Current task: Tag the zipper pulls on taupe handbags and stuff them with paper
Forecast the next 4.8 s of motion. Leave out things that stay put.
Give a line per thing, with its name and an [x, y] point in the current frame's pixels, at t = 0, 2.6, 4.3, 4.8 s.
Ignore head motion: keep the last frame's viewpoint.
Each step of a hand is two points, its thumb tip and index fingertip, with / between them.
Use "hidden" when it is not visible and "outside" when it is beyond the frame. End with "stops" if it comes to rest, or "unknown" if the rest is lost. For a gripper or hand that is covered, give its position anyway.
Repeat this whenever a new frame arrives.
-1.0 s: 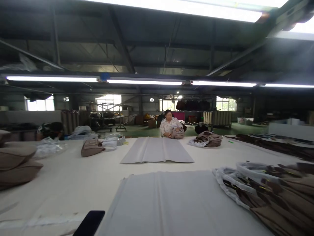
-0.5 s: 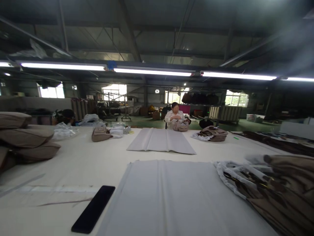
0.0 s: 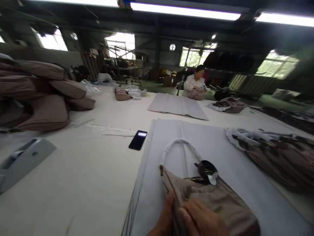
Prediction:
taupe handbag with white-wrapped handle: [211, 205] [44, 195] [44, 200] [44, 200]
sheet of light grey stuffing paper: [216, 157] [216, 157] [180, 201] [170, 227]
left hand: [171, 188]/[186, 191] [59, 181]/[63, 179] unknown
right hand: [194, 204]/[190, 204] [143, 216]/[148, 202] [237, 192]/[241, 194] [169, 225]/[162, 217]

